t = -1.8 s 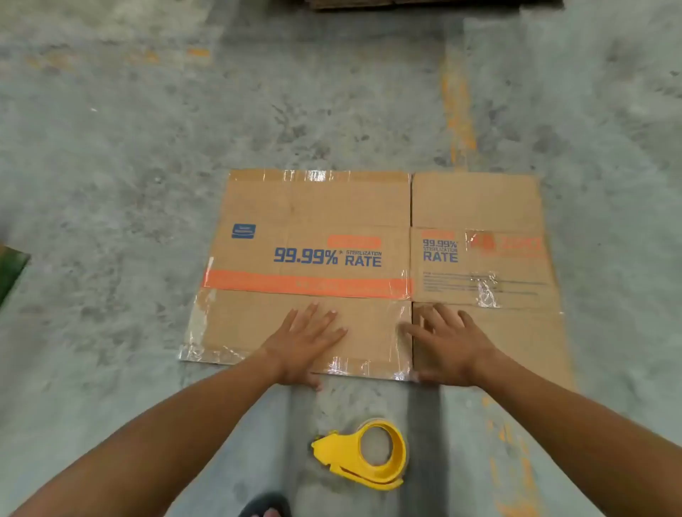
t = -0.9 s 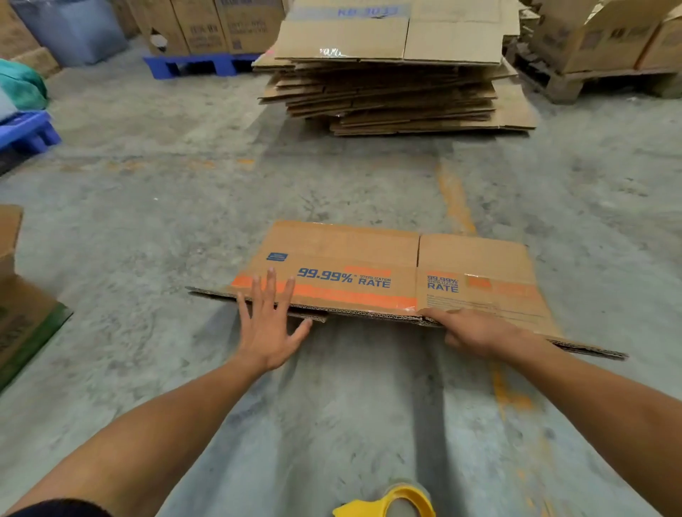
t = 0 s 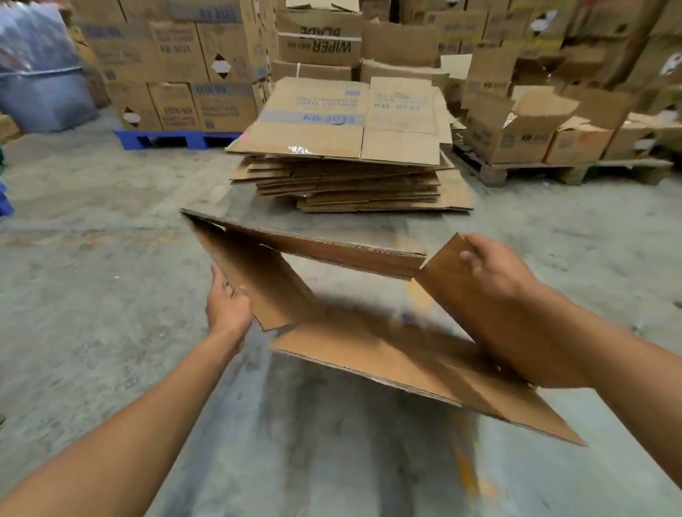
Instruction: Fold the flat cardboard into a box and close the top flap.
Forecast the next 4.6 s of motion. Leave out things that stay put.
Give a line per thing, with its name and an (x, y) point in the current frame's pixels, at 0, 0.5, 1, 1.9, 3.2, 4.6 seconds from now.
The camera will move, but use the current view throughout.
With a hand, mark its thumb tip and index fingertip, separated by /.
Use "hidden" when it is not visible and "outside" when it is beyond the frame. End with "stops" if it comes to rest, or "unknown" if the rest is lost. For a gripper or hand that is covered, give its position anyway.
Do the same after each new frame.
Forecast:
cardboard box with orange stripe and 99.99% print: (384, 320) (380, 310) (381, 351) (358, 371) (357, 369) (369, 413)
left hand: (240, 291)/(211, 265) (207, 228)/(232, 202) (260, 298)/(257, 250) (292, 383)/(282, 356) (278, 317)/(262, 296) (288, 362)/(271, 334)
right hand: (465, 252)/(453, 245) (497, 219)/(470, 189) (482, 246)/(473, 216) (421, 338)/(414, 325) (440, 334)/(445, 311) (439, 338)/(445, 327)

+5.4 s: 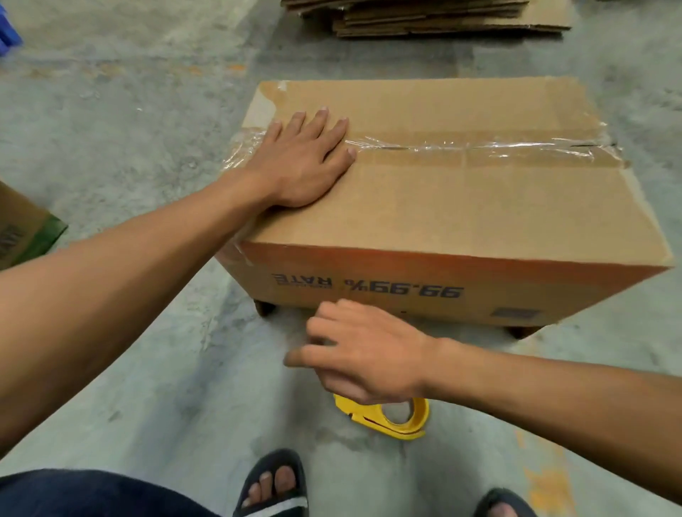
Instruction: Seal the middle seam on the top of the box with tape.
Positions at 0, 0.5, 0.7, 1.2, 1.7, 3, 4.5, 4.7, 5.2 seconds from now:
yellow tape dispenser with tape roll: (386, 414) (375, 402) (384, 396) (371, 392) (399, 128) (561, 105) (319, 95) stops
left hand: (350, 149)/(344, 117) (352, 149)/(344, 117) (352, 149)/(344, 117) (352, 147)/(345, 116) (343, 138)/(349, 113) (391, 120)/(396, 102) (227, 149)/(227, 153) (241, 143)/(243, 155) (241, 118)/(224, 56)
right hand: (321, 361)/(296, 349) (381, 443)/(337, 398) (397, 428)/(344, 399) (360, 394)/(339, 344) (405, 77)/(344, 57) (605, 19)/(506, 37) (290, 93)/(270, 92) (291, 95)/(270, 93) (287, 98)/(270, 98)

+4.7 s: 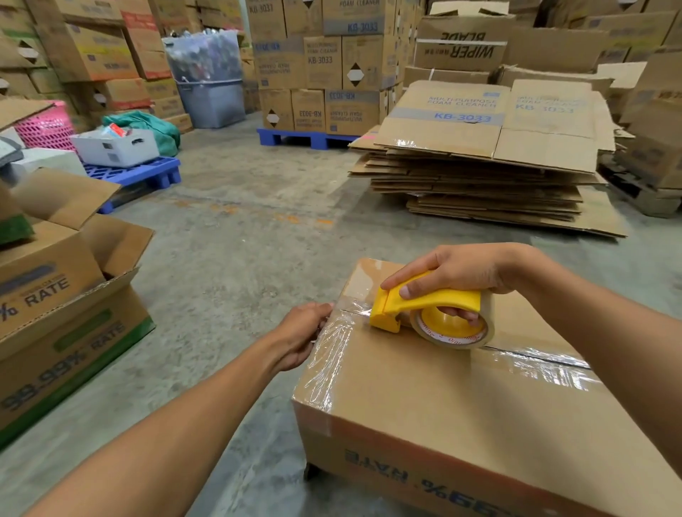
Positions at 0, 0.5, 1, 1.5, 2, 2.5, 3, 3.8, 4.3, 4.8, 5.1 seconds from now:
yellow tape dispenser with tape roll: (435, 313) (435, 312) (471, 319) (617, 350) (613, 350) outside outside outside outside outside outside
left hand: (341, 308)/(338, 315) (352, 296)/(349, 249) (402, 356)/(379, 294) (406, 355)/(383, 296) (550, 400)/(509, 323) (567, 402)/(516, 323) outside/(644, 350) outside outside outside outside
right hand: (403, 295)/(383, 286) (398, 294)/(382, 289) (440, 315)/(415, 303) (579, 344)/(537, 328) (570, 338)/(532, 323) outside outside outside outside outside outside

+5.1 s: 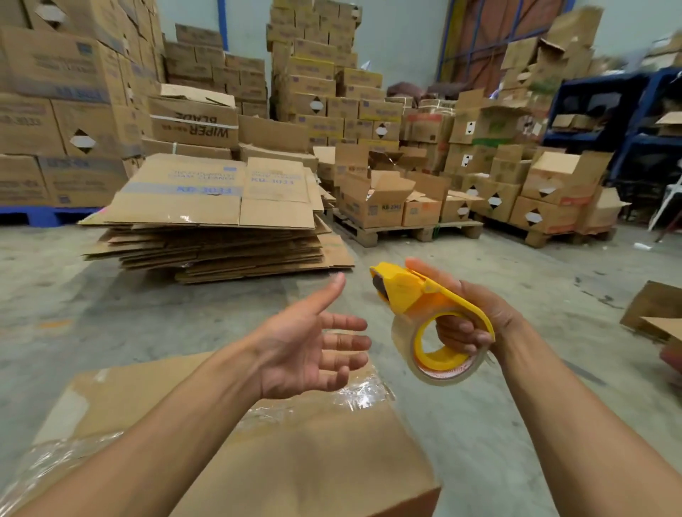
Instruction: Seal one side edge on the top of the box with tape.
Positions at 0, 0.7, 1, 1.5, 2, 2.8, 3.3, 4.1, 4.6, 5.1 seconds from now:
yellow tape dispenser with tape roll: (432, 322) (425, 358) (477, 400) (428, 385) (392, 383) (384, 386) (380, 388) (403, 447) outside outside
left hand: (353, 278)/(367, 330) (367, 354)/(368, 357) (296, 371)/(297, 369) (344, 311)/(344, 312) (340, 315)/(342, 319) (343, 328)/(344, 330) (334, 275)/(358, 293) (348, 342)/(369, 348) (357, 366)/(371, 344) (390, 419)/(412, 410)
right hand: (429, 286)/(395, 272) (427, 318)/(384, 306) (471, 365)/(423, 345) (401, 344)/(394, 326) (366, 340)/(369, 323) (358, 342)/(362, 323) (355, 344)/(359, 328) (372, 394)/(371, 371) (384, 461)/(387, 423) outside/(411, 470)

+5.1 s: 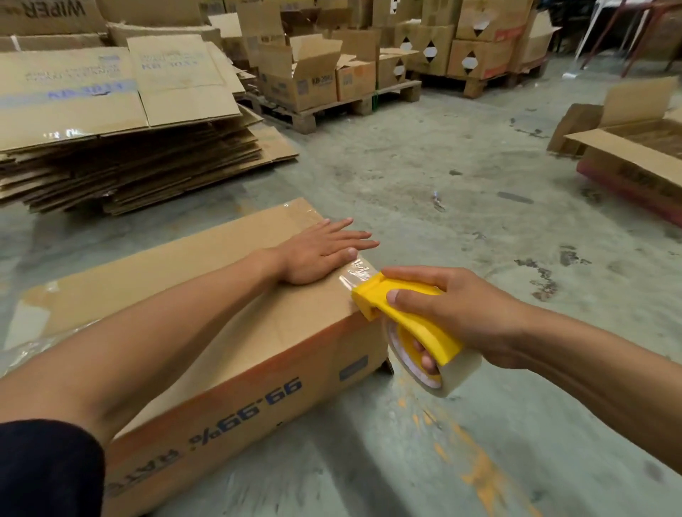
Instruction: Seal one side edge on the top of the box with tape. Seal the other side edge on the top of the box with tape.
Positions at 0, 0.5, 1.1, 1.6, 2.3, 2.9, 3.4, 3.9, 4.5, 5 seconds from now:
cardboard box with orange stripe and 99.99% print: (213, 346) (213, 346) (213, 346) (234, 343) (306, 298) (350, 273) stops
yellow tape dispenser with tape roll: (418, 330) (434, 364) (429, 423) (384, 429) (349, 414) (452, 281) (463, 276) (465, 298) (284, 261) (253, 255)
left hand: (356, 249)/(375, 241) (358, 250)/(374, 241) (393, 294)/(395, 286) (221, 388)/(232, 322) (242, 376)/(241, 324) (341, 233)/(359, 259) (381, 255)/(390, 270) (304, 275)/(307, 273) (226, 204)/(225, 210) (215, 207)/(207, 212)
right hand: (388, 291)/(377, 264) (415, 320)/(402, 316) (396, 384)/(386, 380) (347, 398)/(335, 390) (317, 379)/(286, 371) (454, 229)/(401, 220) (460, 228)/(408, 220) (458, 257)/(407, 246) (242, 226)/(239, 210) (214, 224)/(217, 210)

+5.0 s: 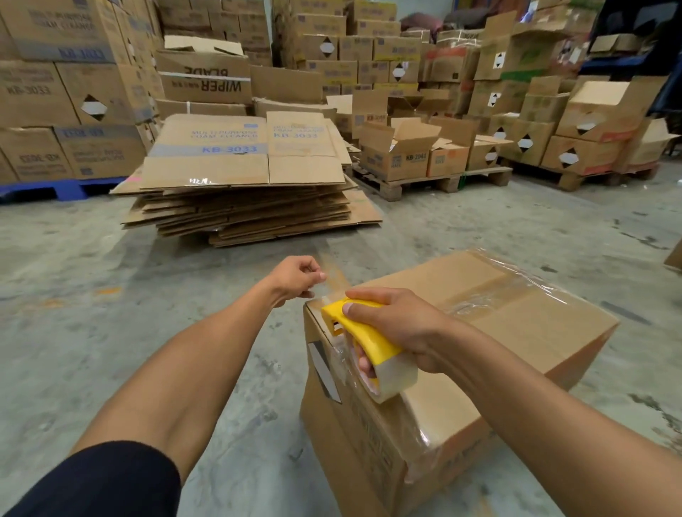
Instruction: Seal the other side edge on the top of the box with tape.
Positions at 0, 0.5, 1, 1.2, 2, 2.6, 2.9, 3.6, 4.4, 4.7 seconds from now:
cardboard box with orange stripe and 99.99% print: (442, 373) (442, 373) (442, 373) (442, 373) (442, 373) (442, 373) (442, 373) (456, 371) (403, 358) (404, 357)
yellow tape dispenser with tape roll: (370, 346) (380, 360) (380, 361) (380, 363) (438, 430) outside outside outside outside outside
left hand: (324, 276)/(317, 279) (321, 285)/(317, 289) (312, 305)/(303, 290) (296, 273)/(315, 275) (341, 310)/(359, 304) (419, 376)/(430, 344) (431, 389)/(441, 353) (451, 426)/(450, 359) (296, 386)/(308, 343) (293, 374)/(308, 353)
right hand: (343, 310)/(343, 292) (349, 318)/(346, 301) (350, 321)/(347, 303) (350, 322)/(349, 305) (401, 383)/(387, 354) (470, 463)/(447, 416) (493, 495)/(463, 440) outside outside outside

